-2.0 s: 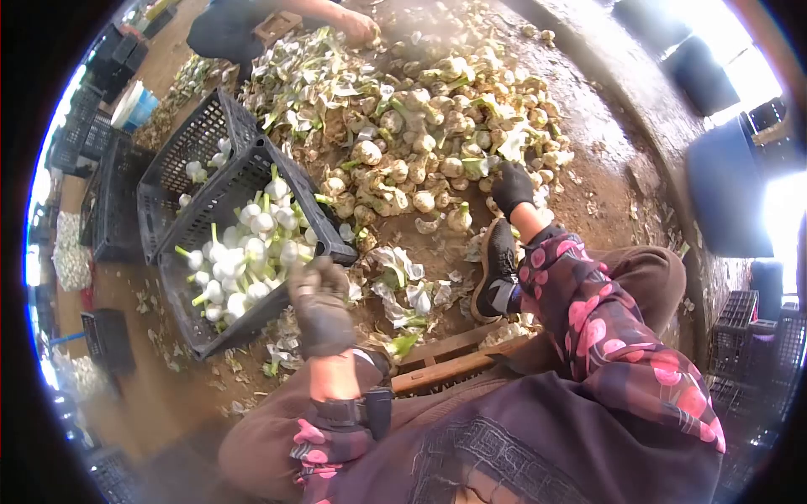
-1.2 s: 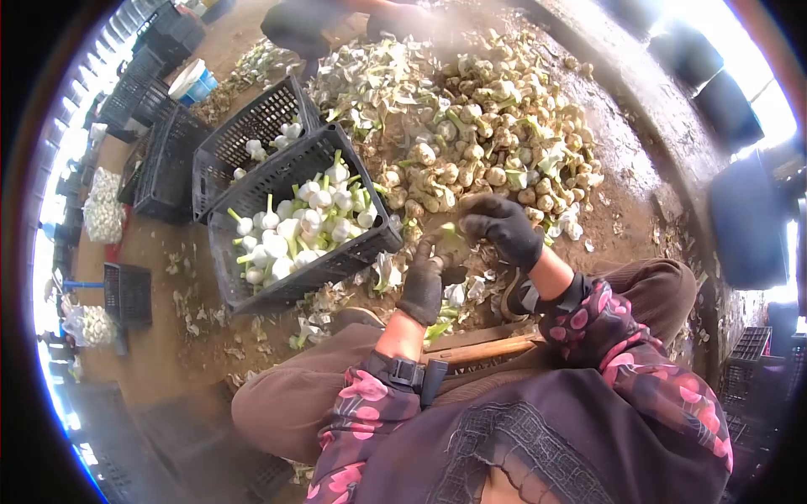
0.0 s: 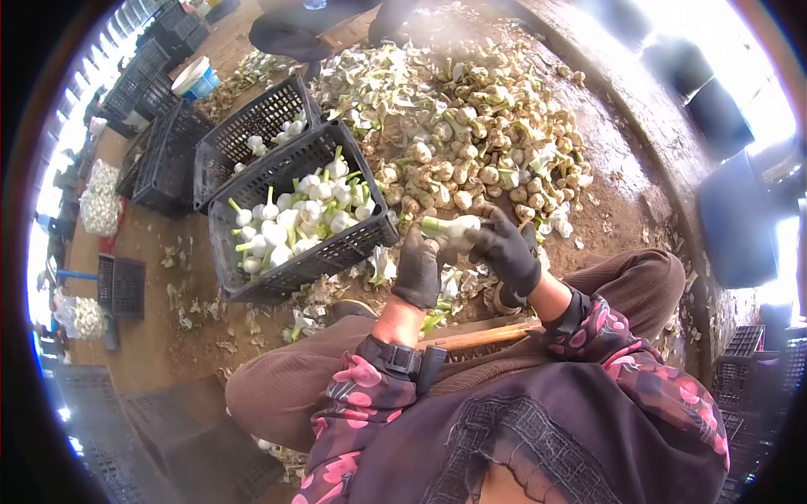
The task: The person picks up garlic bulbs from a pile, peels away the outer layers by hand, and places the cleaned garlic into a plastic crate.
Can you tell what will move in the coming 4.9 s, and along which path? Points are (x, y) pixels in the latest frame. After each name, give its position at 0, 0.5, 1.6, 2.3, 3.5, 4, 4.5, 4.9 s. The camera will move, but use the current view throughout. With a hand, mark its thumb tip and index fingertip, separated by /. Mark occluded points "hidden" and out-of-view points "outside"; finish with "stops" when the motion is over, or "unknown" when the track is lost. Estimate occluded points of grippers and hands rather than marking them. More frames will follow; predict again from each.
garlic bulb with short stem: (462, 232) (469, 245) (412, 227) (429, 225) (416, 234) (412, 232) (428, 235) (386, 221)
left hand: (440, 237)/(439, 213) (436, 250)/(449, 243) (422, 241)/(398, 210) (436, 245)/(417, 210) (413, 239)/(408, 211) (409, 228)/(402, 214) (427, 231)/(418, 215) (381, 234)/(371, 212)
right hand: (471, 234)/(470, 218) (473, 223)/(463, 229) (423, 220)/(426, 211) (449, 218)/(450, 221) (423, 222)/(424, 219) (467, 253)/(469, 245) (445, 234)/(449, 202) (432, 237)/(429, 202)

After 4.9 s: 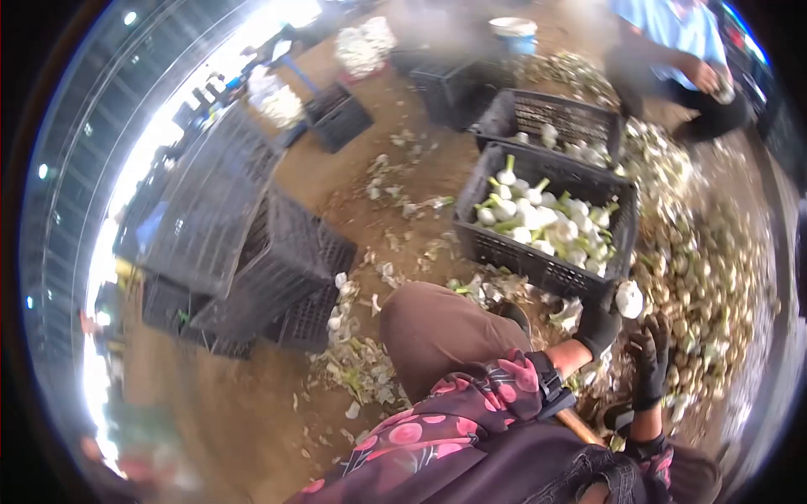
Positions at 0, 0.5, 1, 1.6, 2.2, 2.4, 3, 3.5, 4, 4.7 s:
garlic bulb with short stem: (628, 299) (470, 291) (235, 375) hidden hidden hidden hidden hidden hidden hidden
garlic bulb with thin stem: hidden hidden hidden hidden hidden (708, 280) (662, 320) (655, 348) (659, 354) (662, 360)
left hand: (617, 303)/(625, 283) (462, 312)/(455, 283) (252, 384)/(256, 384) (289, 325)/(288, 308) (615, 357)/(618, 355) (628, 348)/(634, 343) (652, 319)/(662, 310) (649, 342)/(648, 336) (659, 355)/(676, 343) (649, 358)/(656, 342)
right hand: (648, 339)/(659, 313) (566, 342)/(569, 285) (648, 338)/(642, 321) (695, 367)/(691, 355) (694, 315)/(699, 310) (700, 281)/(704, 277) (674, 319)/(679, 300) (649, 359)/(670, 336) (661, 354)/(672, 342) (678, 362)/(674, 351)

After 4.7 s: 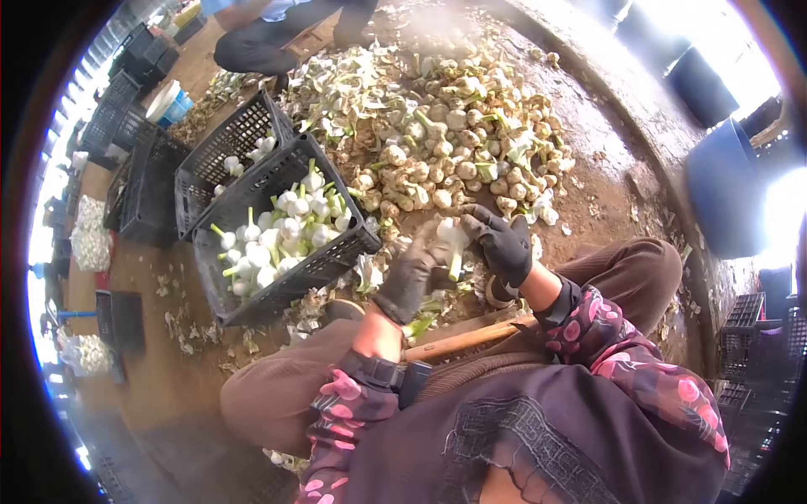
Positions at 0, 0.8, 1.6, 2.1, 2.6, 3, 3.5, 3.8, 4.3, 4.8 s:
garlic bulb with thin stem: (453, 234) (429, 247) (429, 233) (422, 240) (430, 226) (440, 228) (439, 226) (433, 224) (431, 248) (433, 237)
left hand: (435, 251)/(434, 226) (435, 267)/(418, 234) (428, 259)/(438, 235) (432, 253)/(396, 225) (437, 251)/(415, 218) (445, 251)/(425, 212) (429, 248)/(421, 215) (415, 249)/(419, 222) (438, 266)/(443, 251) (445, 254)/(454, 253)
right hand: (467, 221)/(456, 215) (446, 251)/(455, 247) (465, 221)/(459, 213) (462, 224)/(468, 224) (431, 249)/(435, 252) (449, 235)/(455, 247) (474, 240)/(479, 242) (464, 218)/(451, 218) (444, 231)/(450, 224) (461, 228)/(454, 221)

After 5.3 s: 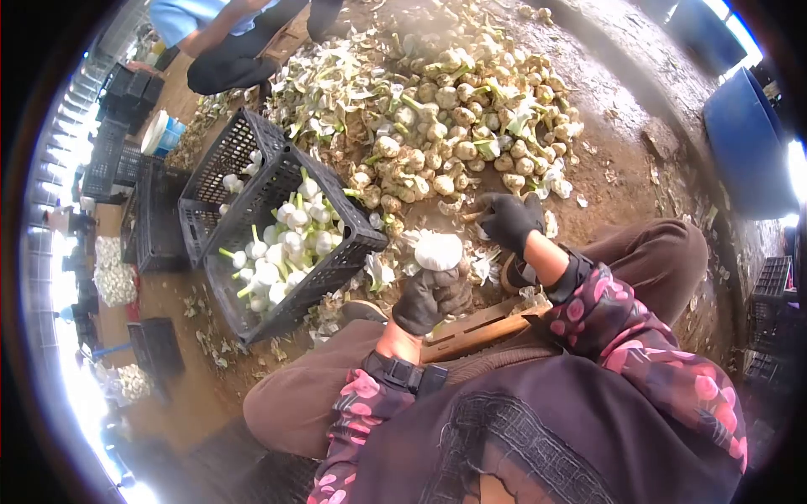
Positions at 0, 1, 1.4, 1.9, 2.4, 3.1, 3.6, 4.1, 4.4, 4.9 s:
garlic bulb with green stem: hidden (442, 99) (421, 213) (430, 234) (434, 233) (442, 227) (463, 244) (463, 226) (442, 235) (433, 240)
left hand: (451, 279)/(462, 277) (382, 231)/(382, 220) (401, 211)/(410, 212) (417, 247)/(420, 221) (416, 238)/(419, 231) (418, 247)/(428, 230) (431, 253)/(444, 251) (445, 261)/(428, 243) (453, 263)/(439, 221) (442, 262)/(407, 227)
right hand: (474, 213)/(473, 208) (446, 112)/(437, 93) (423, 233)/(410, 201) (428, 264)/(417, 208) (439, 252)/(427, 209) (462, 202)/(441, 196) (462, 225)/(452, 232) (473, 210)/(464, 194) (468, 203)/(455, 201) (455, 238)/(458, 226)

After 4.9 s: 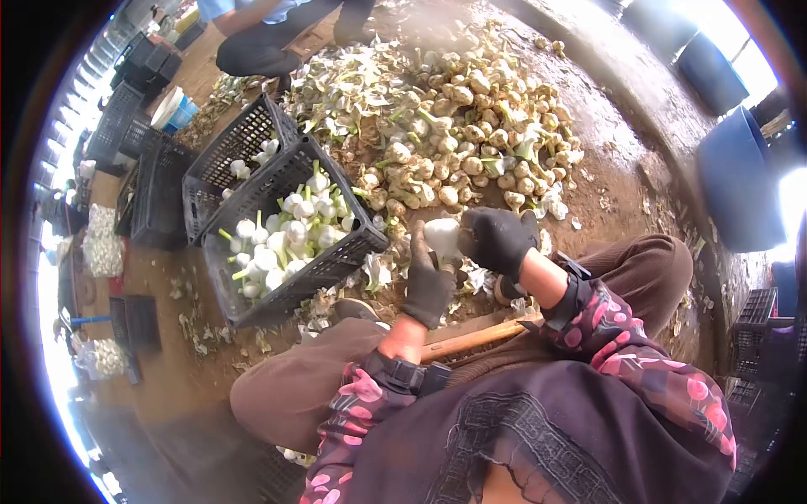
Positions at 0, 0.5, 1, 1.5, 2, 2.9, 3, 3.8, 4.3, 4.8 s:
garlic bulb with green stem: (443, 237) (380, 220) (322, 223) hidden hidden hidden hidden hidden hidden hidden
garlic bulb with thick stem: hidden hidden (483, 202) (462, 199) (458, 231) (474, 227) (473, 225) (446, 227) (466, 232) (455, 234)
left hand: (447, 260)/(417, 225) (400, 246)/(397, 215) (409, 230)/(404, 217) (425, 237)/(424, 226) (442, 223)/(438, 215) (450, 240)/(454, 215) (438, 241)/(449, 225) (455, 248)/(430, 214) (470, 260)/(457, 216) (447, 256)/(430, 202)
right hand: (464, 237)/(467, 227) (467, 254)/(475, 251) (473, 195)/(477, 187) (462, 205)/(458, 185) (457, 250)/(454, 211) (470, 215)/(460, 206) (479, 201)/(453, 211) (462, 228)/(466, 224) (474, 226)/(479, 228) (490, 198)/(466, 216)

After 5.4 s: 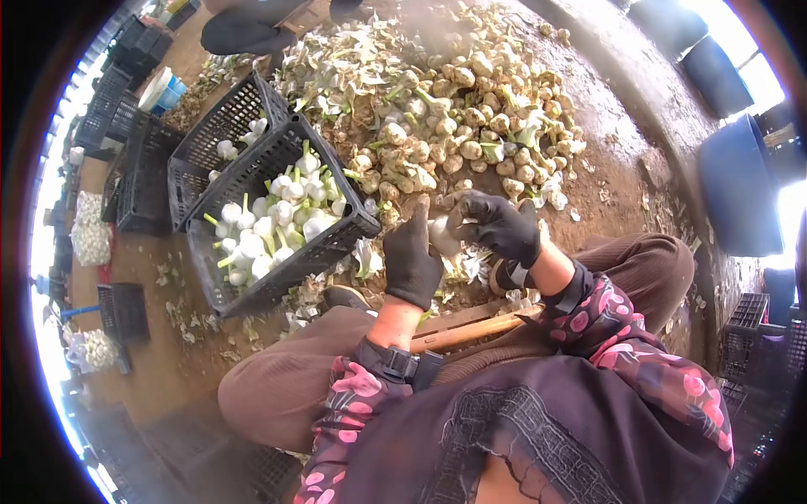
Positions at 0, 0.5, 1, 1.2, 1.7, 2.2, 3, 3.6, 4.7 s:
garlic bulb with thick stem: (444, 234) (365, 214) (316, 228) stops
garlic bulb with long stem: (439, 107) (439, 107) (439, 107) (439, 107) (439, 107) (439, 104) (438, 217) (443, 217) (450, 223)
left hand: (428, 235)/(423, 196) (373, 218)/(363, 201) (402, 227)/(395, 214) (396, 238)/(390, 220) (426, 234)/(430, 215) (409, 237)/(408, 224) (418, 208)/(416, 200) (413, 223)/(419, 209) (448, 249)/(442, 207)
right hand: (456, 232)/(445, 214) (468, 257)/(480, 254) (439, 165)/(450, 152) (439, 168)/(450, 152) (476, 149)/(472, 147) (425, 114)/(436, 94) (429, 243)/(426, 192) (434, 245)/(436, 192) (464, 222)/(453, 197)

